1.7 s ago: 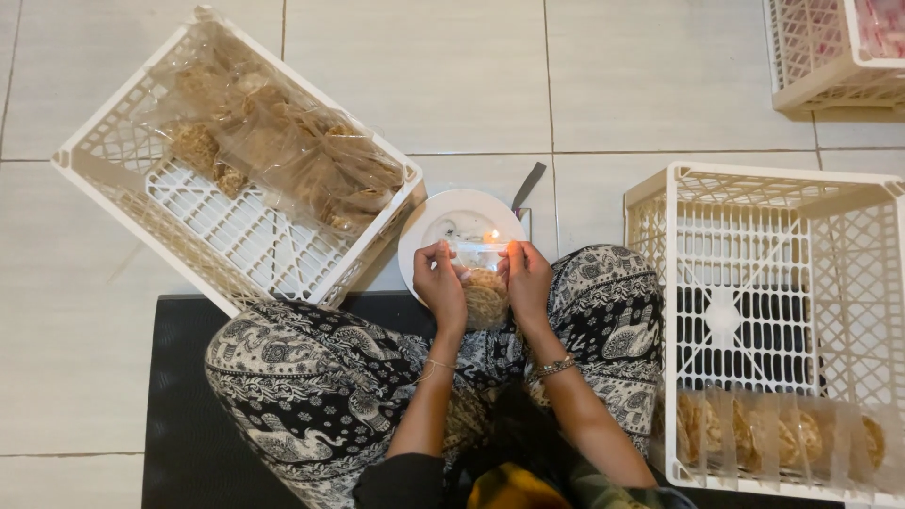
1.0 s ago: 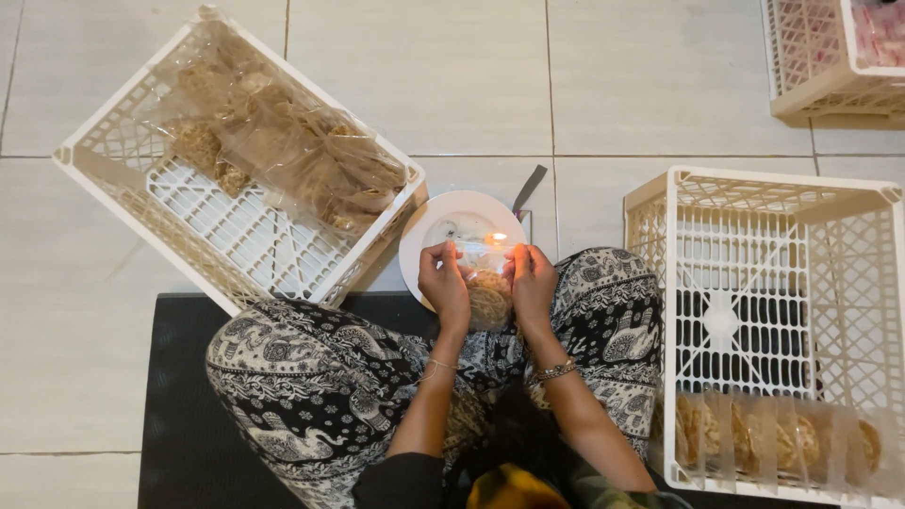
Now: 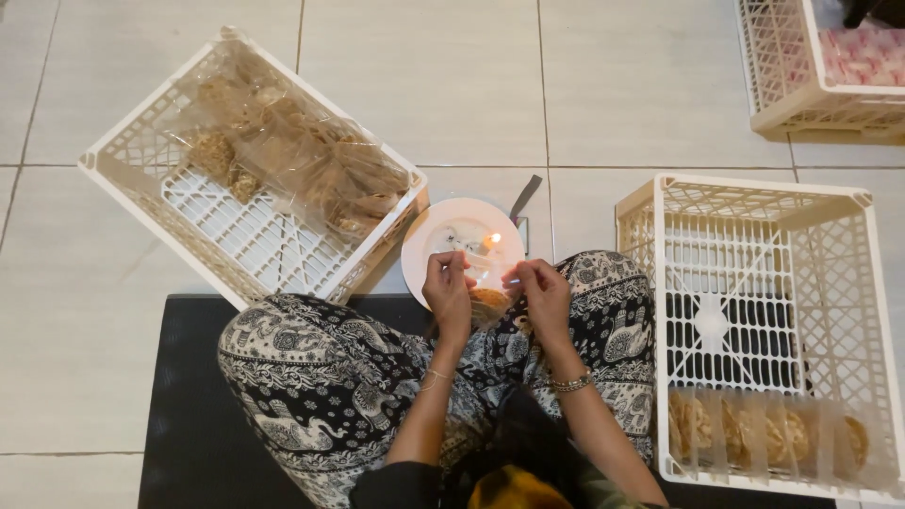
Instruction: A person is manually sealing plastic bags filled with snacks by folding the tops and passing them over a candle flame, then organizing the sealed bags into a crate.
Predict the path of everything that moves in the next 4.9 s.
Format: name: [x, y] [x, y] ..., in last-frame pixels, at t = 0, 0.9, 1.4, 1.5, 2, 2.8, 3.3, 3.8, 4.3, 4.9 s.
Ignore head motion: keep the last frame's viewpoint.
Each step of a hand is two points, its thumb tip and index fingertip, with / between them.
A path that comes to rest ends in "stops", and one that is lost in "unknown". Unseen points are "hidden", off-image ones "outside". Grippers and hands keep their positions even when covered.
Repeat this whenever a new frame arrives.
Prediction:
left hand: [458, 254]/[463, 259] [477, 269]/[477, 271] [466, 268]/[468, 272] [466, 270]/[467, 274] [487, 287]/[493, 279] [474, 275]/[474, 280] [475, 275]/[476, 281] [479, 280]/[484, 287] [490, 289]/[488, 289] [489, 292]/[488, 292]
right hand: [521, 262]/[513, 274] [504, 280]/[505, 280] [496, 286]/[497, 281] [495, 285]/[496, 282] [487, 292]/[485, 288] [536, 251]/[523, 272] [531, 253]/[523, 261] [503, 271]/[504, 264] [502, 273]/[504, 271] [515, 265]/[516, 264]

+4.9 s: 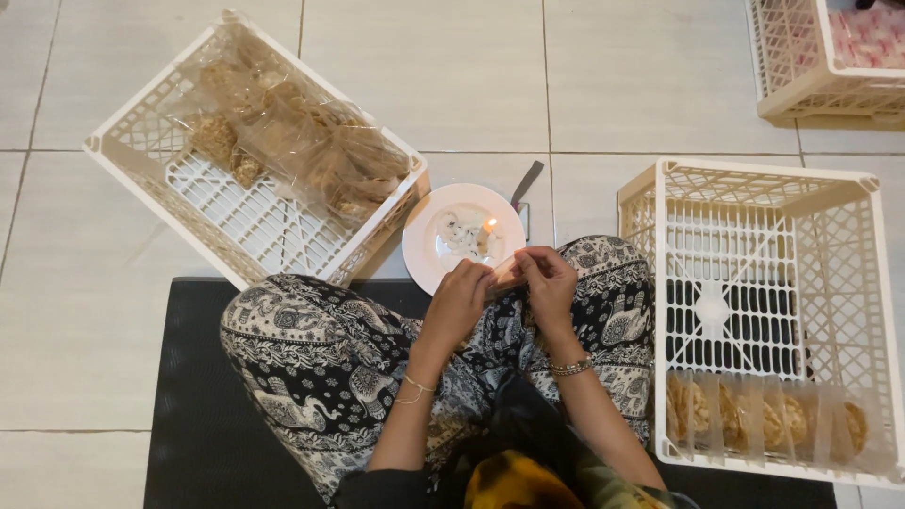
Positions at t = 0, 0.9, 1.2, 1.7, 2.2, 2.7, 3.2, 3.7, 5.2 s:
clear plastic bag of round snacks: [503, 276] [501, 278] [497, 278] [495, 276] [495, 271] [499, 265] stops
left hand: [491, 279]/[491, 280] [485, 272]/[487, 276] [477, 268]/[481, 270] [472, 264]/[475, 264] [463, 256]/[469, 251] [477, 254]/[477, 257] [468, 246]/[471, 252] [464, 236]/[470, 245] [469, 235]/[474, 243]
right hand: [518, 253]/[519, 252] [526, 248]/[526, 248] [527, 247]/[527, 246] [532, 245]/[530, 244] [531, 247]/[529, 246] [534, 242]/[533, 243] [530, 242]/[522, 248] [531, 233]/[521, 244] [536, 231]/[525, 240]

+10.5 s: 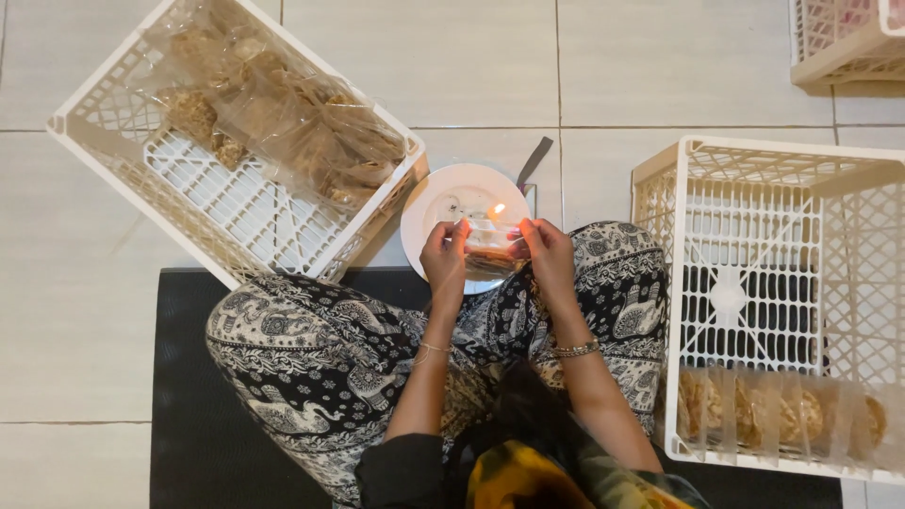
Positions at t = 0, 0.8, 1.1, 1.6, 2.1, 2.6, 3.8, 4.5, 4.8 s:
clear plastic bag of round snacks: [489, 253] [483, 274] [481, 283] [482, 281] [483, 282] [484, 281] [487, 284] [475, 277] [473, 275]
left hand: [464, 221]/[470, 230] [472, 247]/[473, 257] [473, 252]/[471, 262] [473, 249]/[473, 259] [477, 250]/[476, 254] [475, 245]/[475, 242] [485, 250]/[482, 250] [456, 240]/[459, 240] [454, 238]/[456, 239]
right hand: [525, 219]/[514, 232] [503, 255]/[506, 254] [499, 260]/[500, 261] [493, 259]/[496, 257] [493, 256]/[497, 252] [491, 255]/[496, 252] [494, 254]/[496, 250] [496, 246]/[495, 250] [499, 245]/[495, 249]

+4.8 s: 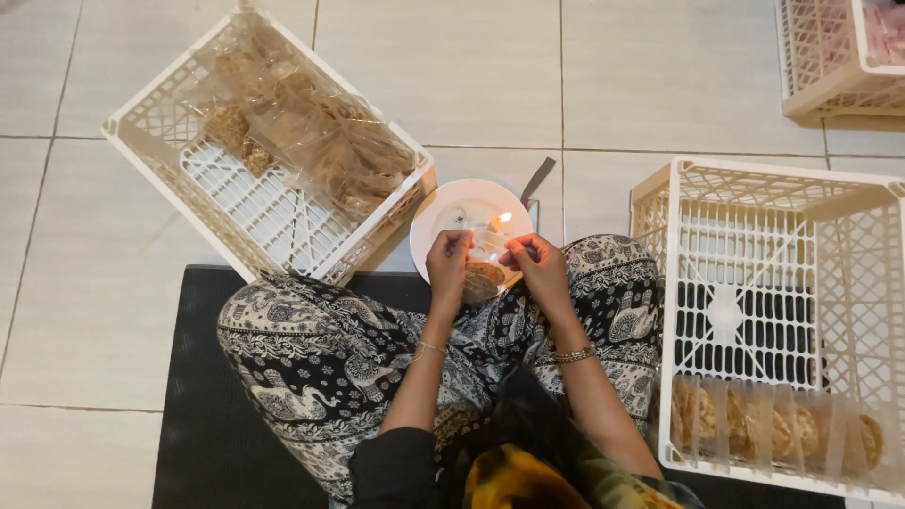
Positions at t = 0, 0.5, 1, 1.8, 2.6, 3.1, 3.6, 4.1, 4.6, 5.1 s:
left hand: [468, 236]/[471, 237] [469, 234]/[471, 237] [468, 225]/[470, 231] [467, 221]/[469, 227] [475, 218]/[477, 225] [478, 219]/[479, 224] [480, 231]/[480, 235] [486, 245]/[485, 249] [490, 247]/[489, 251] [479, 232]/[481, 238]
right hand: [511, 242]/[507, 247] [517, 240]/[513, 246] [515, 233]/[513, 240] [517, 230]/[513, 235] [526, 227]/[521, 233] [528, 230]/[522, 235] [506, 246]/[507, 244] [500, 255]/[502, 255] [501, 253]/[504, 250] [503, 247]/[504, 247]

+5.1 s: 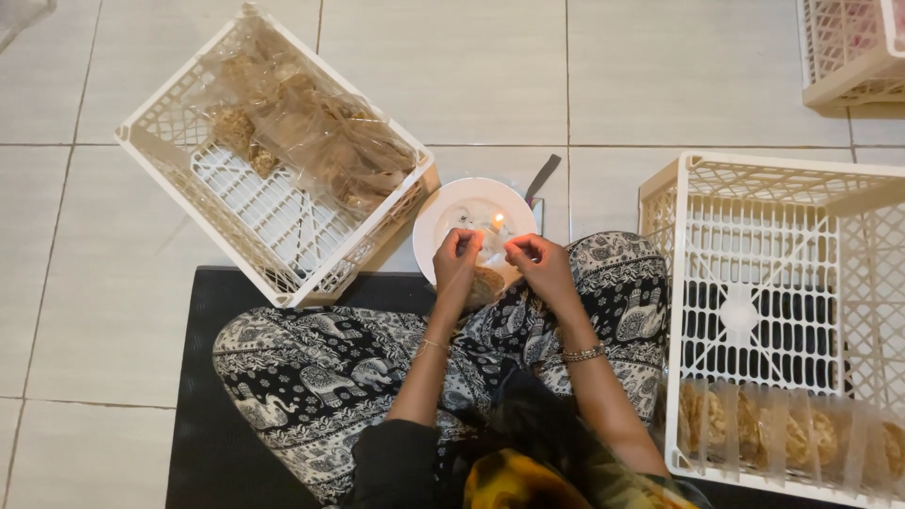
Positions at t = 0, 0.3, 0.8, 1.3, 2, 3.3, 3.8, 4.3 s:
left hand: [479, 234]/[482, 239] [475, 227]/[474, 232] [472, 218]/[476, 227] [475, 219]/[477, 228] [480, 219]/[481, 226] [490, 255]/[489, 260] stops
right hand: [504, 248]/[505, 248] [505, 244]/[505, 248] [508, 237]/[507, 243] [511, 235]/[509, 242] [517, 237]/[514, 246] [496, 262]/[497, 263] stops

